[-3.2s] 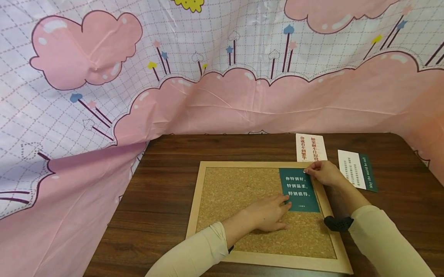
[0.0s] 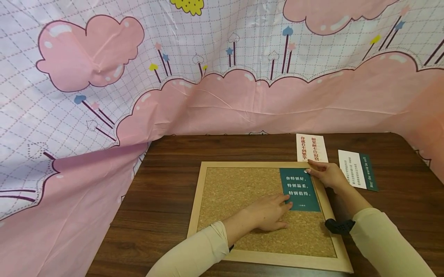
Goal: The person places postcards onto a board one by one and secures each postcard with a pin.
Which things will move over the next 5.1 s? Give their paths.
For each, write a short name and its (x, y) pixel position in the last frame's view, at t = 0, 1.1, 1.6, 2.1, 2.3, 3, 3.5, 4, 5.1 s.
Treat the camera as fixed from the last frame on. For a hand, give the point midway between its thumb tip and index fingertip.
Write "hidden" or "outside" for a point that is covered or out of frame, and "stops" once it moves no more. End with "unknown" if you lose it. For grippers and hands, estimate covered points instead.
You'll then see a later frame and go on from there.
left hand: (293, 214) (293, 214) (292, 213) (291, 208) (290, 207) (283, 209) (268, 198) (254, 188) (217, 190)
right hand: (309, 163) (311, 162) (313, 159) (314, 156) (314, 156) (314, 155) (317, 154) (320, 152) (339, 144)

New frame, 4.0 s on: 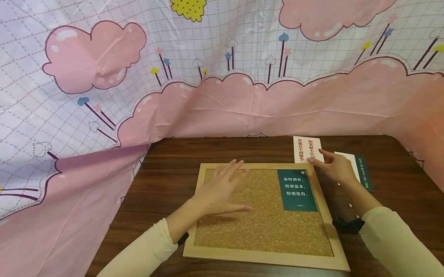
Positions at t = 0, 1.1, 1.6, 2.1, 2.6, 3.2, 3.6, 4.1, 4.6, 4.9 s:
left hand: (253, 187) (216, 190) (209, 203) (205, 215) (202, 222) (204, 229) stops
right hand: (316, 153) (335, 145) (347, 145) (354, 150) (354, 161) (354, 169) (355, 170) (354, 171) (354, 172) (356, 173)

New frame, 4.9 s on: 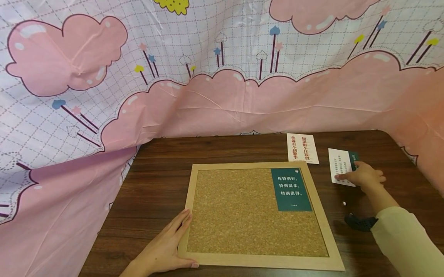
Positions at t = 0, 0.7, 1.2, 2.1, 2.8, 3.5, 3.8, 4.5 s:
white postcard with teal stripe: (346, 168) (349, 168) (349, 168) (343, 163) (331, 156) (324, 152) (321, 150) (310, 161)
right hand: (350, 170) (350, 167) (350, 167) (345, 159) (336, 152) (329, 147) (327, 147) (316, 157)

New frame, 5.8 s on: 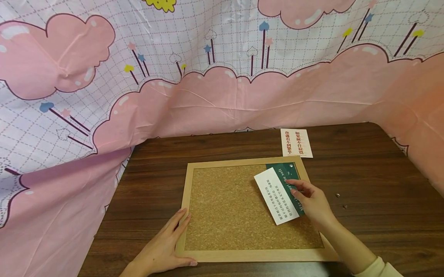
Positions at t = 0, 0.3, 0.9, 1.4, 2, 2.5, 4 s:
white postcard with teal stripe: (284, 193) (279, 195) (278, 211) (278, 213) (276, 215) (277, 216) (280, 225)
right hand: (290, 183) (290, 188) (289, 206) (287, 211) (288, 220) (282, 226) (276, 243)

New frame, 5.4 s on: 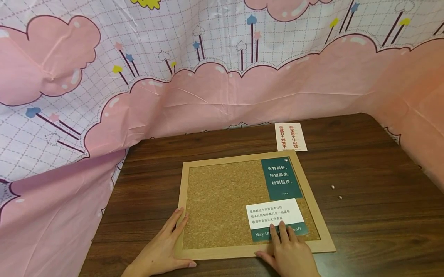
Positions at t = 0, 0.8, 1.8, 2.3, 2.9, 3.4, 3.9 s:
left hand: (195, 235) (197, 234) (196, 232) (196, 232) (197, 231) (196, 232) (199, 227)
right hand: (264, 238) (265, 237) (266, 235) (274, 224) (296, 189) (318, 163) (335, 147)

